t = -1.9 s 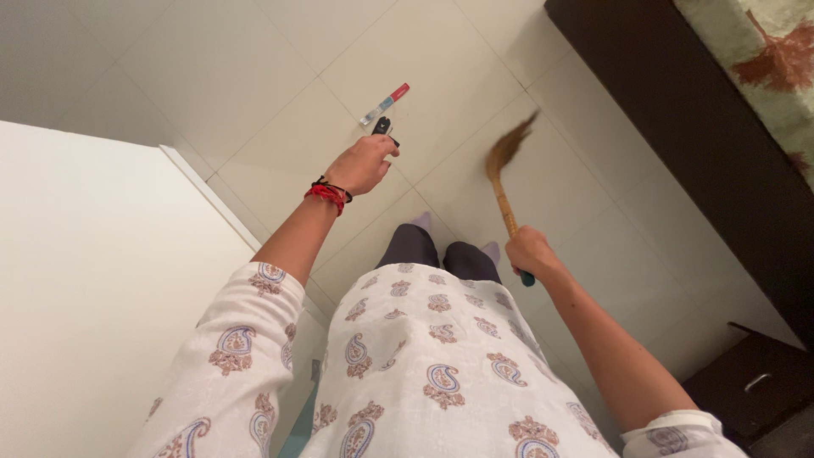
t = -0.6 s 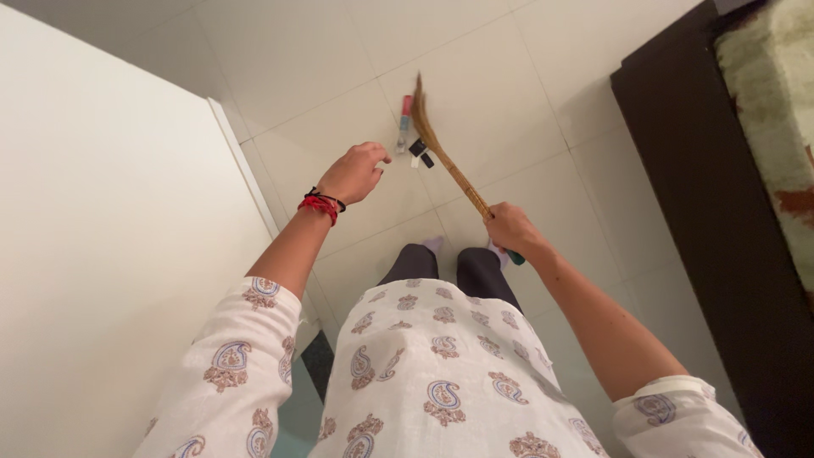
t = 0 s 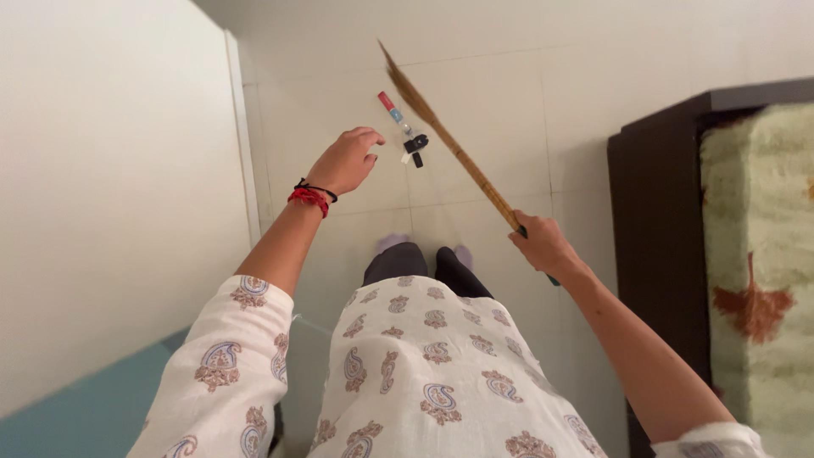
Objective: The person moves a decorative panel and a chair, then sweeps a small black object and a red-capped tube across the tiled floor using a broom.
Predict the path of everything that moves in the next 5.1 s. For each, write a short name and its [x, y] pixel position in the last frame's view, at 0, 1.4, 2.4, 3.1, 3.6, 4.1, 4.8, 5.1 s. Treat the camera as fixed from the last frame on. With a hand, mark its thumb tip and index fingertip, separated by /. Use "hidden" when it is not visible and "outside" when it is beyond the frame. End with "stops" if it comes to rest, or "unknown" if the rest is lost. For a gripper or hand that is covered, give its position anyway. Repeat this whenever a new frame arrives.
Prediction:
grass broom: [466, 162] [481, 208] [554, 176] [525, 118] [500, 85] [486, 161] [474, 175] [471, 155]
left hand: [372, 157]/[381, 144] [355, 221]/[365, 212] [443, 212]/[446, 198] [434, 218]/[435, 204] [429, 218]/[429, 206] [430, 223]/[431, 209] [427, 273]/[426, 260] [419, 297]/[418, 283]
right hand: [512, 236]/[513, 220] [607, 258]/[593, 224] [672, 144]/[654, 129] [627, 96]/[621, 93] [601, 92]/[598, 86] [593, 142]/[578, 131] [564, 151]/[556, 145] [564, 141]/[561, 136]

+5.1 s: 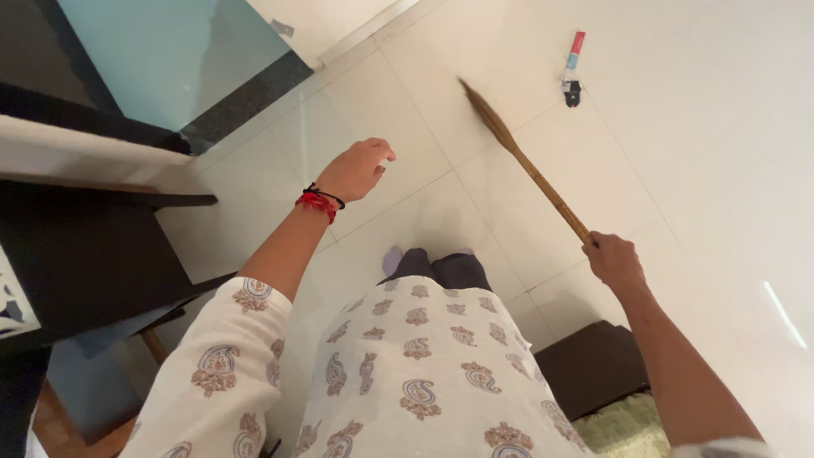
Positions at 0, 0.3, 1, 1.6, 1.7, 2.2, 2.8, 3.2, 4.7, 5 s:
grass broom: [532, 172] [483, 186] [394, 213] [424, 180] [419, 180] [344, 194] [370, 145] [413, 119] [474, 131] [496, 114]
left hand: [378, 168]/[390, 162] [344, 177]/[354, 168] [267, 213]/[278, 204] [251, 221]/[260, 210] [250, 222]/[259, 212] [241, 225]/[250, 214] [249, 197]/[257, 185] [275, 168]/[281, 155] [321, 62]/[331, 51] [302, 40]/[311, 29]
right hand: [586, 247]/[589, 245] [558, 270]/[560, 249] [467, 259]/[469, 248] [479, 243]/[484, 242] [472, 243]/[477, 241] [410, 238]/[416, 237] [429, 175]/[426, 167] [467, 148]/[465, 143] [528, 202]/[533, 187] [522, 184]/[533, 170]

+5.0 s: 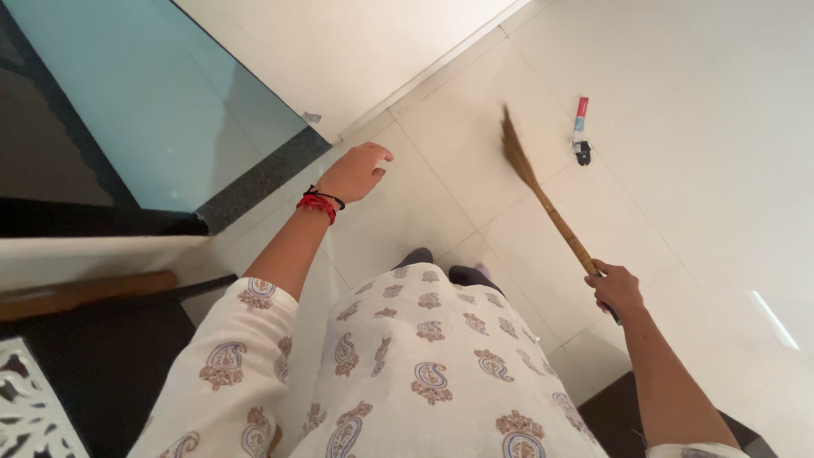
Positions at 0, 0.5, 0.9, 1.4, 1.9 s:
grass broom: [551, 210] [494, 193] [452, 182] [535, 123] [594, 140]
left hand: [380, 172]/[388, 160] [369, 161]/[378, 149] [363, 149]/[370, 137] [398, 110]/[405, 99] [442, 94]/[451, 84]
right hand: [588, 279]/[593, 261] [548, 277]/[550, 253] [519, 238]/[514, 223] [570, 178]/[568, 171] [608, 207]/[612, 193]

